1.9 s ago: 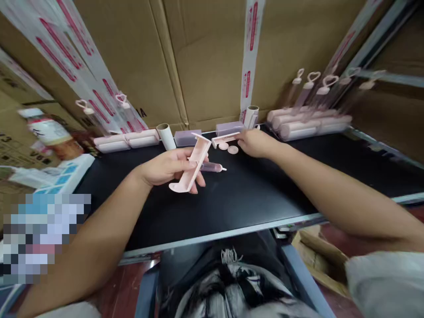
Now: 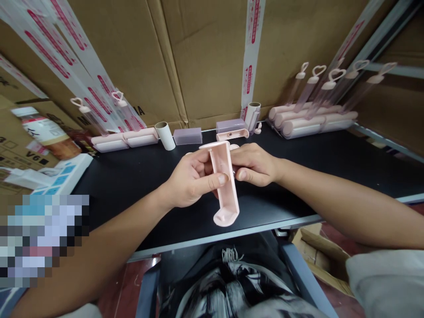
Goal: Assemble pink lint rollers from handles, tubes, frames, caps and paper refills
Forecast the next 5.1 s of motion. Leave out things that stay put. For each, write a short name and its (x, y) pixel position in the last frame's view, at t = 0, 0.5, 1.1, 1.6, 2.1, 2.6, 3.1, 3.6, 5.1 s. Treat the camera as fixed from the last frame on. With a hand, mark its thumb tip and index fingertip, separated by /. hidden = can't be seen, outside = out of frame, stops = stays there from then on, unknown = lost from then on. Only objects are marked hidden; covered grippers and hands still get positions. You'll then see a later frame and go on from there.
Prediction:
pink roller frame: (225, 183) (181, 161) (196, 142) (201, 144) (203, 140) (197, 141) (197, 141) (206, 140) (194, 142)
translucent purple handle tube: (226, 162) (227, 155) (221, 151) (221, 153) (217, 159) (216, 162) (216, 163) (215, 162) (205, 158)
left hand: (236, 181)/(229, 163) (190, 166)/(186, 160) (188, 144)/(188, 146) (193, 142)/(194, 142) (196, 138)/(199, 137) (203, 155)/(206, 148) (215, 159)/(208, 142) (208, 139)/(201, 128) (196, 158)/(205, 144)
right hand: (237, 181)/(231, 179) (235, 156)/(229, 160) (222, 150)/(225, 160) (221, 153)/(225, 162) (218, 161)/(223, 167) (217, 163)/(219, 167) (216, 165)/(219, 169) (215, 165)/(219, 168) (221, 162)/(219, 168)

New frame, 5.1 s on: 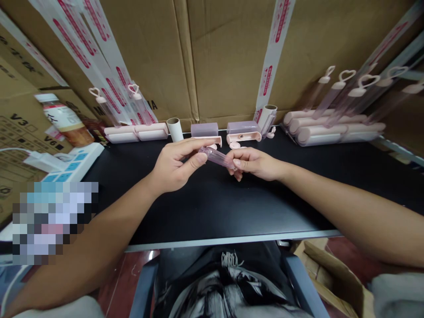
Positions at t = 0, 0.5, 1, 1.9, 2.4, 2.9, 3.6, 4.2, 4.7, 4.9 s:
pink heart-loop cap: hidden hidden hidden (237, 179) (239, 175) (239, 171) (229, 171) (226, 175) (225, 173) (225, 172)
left hand: (207, 157)/(218, 143) (204, 165)/(218, 158) (207, 166)/(214, 167) (205, 155)/(202, 150) (209, 163)/(198, 151) (209, 162)/(193, 152) (218, 171)/(221, 166) (220, 180)/(214, 178) stops
right hand: (232, 163)/(228, 169) (232, 167)/(228, 169) (231, 170)/(227, 171) (226, 194)/(233, 179) (224, 189)/(232, 173) (224, 184)/(233, 170) (221, 184)/(222, 175) (215, 182)/(228, 186) stops

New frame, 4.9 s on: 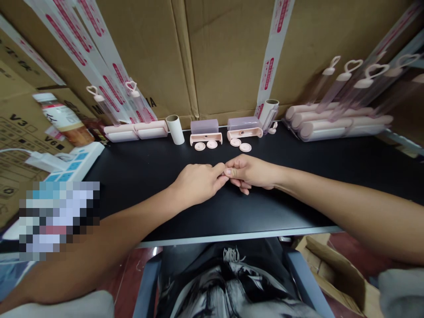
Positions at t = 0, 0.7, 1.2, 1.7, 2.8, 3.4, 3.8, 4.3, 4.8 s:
translucent purple handle tube: hidden (187, 148) (192, 131) (193, 127) (182, 133) (167, 134) (174, 132) stops
pink heart-loop cap: (225, 169) (224, 165) (220, 134) hidden hidden (181, 143) (185, 142) stops
left hand: (223, 176)/(217, 173) (189, 152)/(192, 144) (193, 134)/(188, 118) (196, 135)/(194, 119) (181, 123)/(181, 116) (169, 130)/(169, 125) (176, 127)/(175, 121) (180, 126)/(175, 119) (141, 94)/(138, 103)
right hand: (216, 177)/(231, 181) (218, 166)/(217, 171) (218, 137)/(220, 141) (212, 140)/(212, 141) (211, 138)/(214, 137) (182, 139)/(184, 139) (187, 136)/(188, 134) (187, 136)/(188, 134) (260, 113)/(253, 117)

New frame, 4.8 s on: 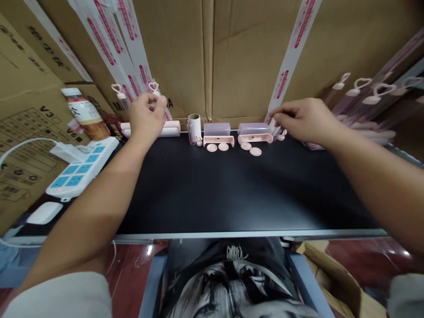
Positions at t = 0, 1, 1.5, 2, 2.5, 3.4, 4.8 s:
pink lint roller with heart handle: (167, 121) (167, 121) (176, 123) (189, 126) (208, 130) (182, 130) (244, 172)
translucent purple roller cover: (170, 132) (170, 132) (184, 129) (204, 127) (231, 123) (217, 151) (224, 151)
white paper roll with pink ends: (170, 130) (170, 130) (182, 129) (201, 127) (230, 125) (209, 130) (257, 170)
left hand: (165, 94)/(159, 102) (149, 108)/(141, 108) unknown
right hand: (275, 120)/(267, 123) (249, 151)/(247, 140) (254, 152)/(245, 144) (246, 154)/(239, 148) (222, 124)/(216, 111) (218, 155)/(217, 138) (252, 160)/(242, 155)

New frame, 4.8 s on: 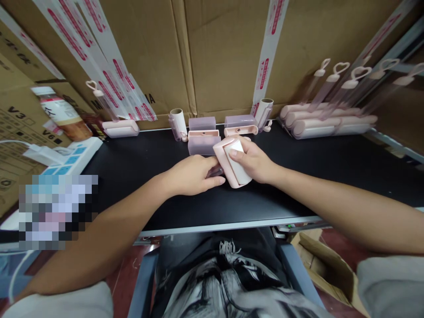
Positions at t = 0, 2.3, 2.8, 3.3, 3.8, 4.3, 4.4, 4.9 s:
left hand: (221, 180)/(214, 175) (221, 175)/(214, 176) (222, 176)/(214, 177) (220, 169)/(220, 164) (218, 166)/(213, 165) (229, 164)/(213, 166) (229, 165)/(214, 166) (228, 167)/(217, 160)

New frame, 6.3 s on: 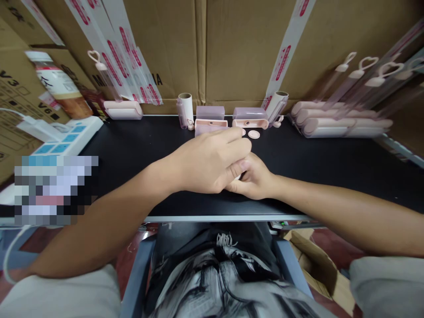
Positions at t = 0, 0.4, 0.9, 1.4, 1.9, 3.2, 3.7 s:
pink lint roller with heart handle: (237, 159) (236, 168) (236, 163) hidden hidden (161, 133) (161, 133)
white paper roll with pink ends: (242, 163) (237, 169) (240, 173) (246, 143) (236, 148) (224, 160) (214, 156)
left hand: (245, 162)/(234, 169) (246, 172)/(229, 172) (253, 182)/(228, 171) (211, 193)/(206, 186) (180, 157)/(179, 153) (199, 165)/(207, 161) (192, 162)/(199, 161)
right hand: (216, 192)/(221, 173) (223, 184)/(227, 174) (229, 195)/(227, 172) (232, 155)/(234, 134) (224, 164)/(222, 140) (242, 146)/(237, 138) (231, 159)/(226, 157)

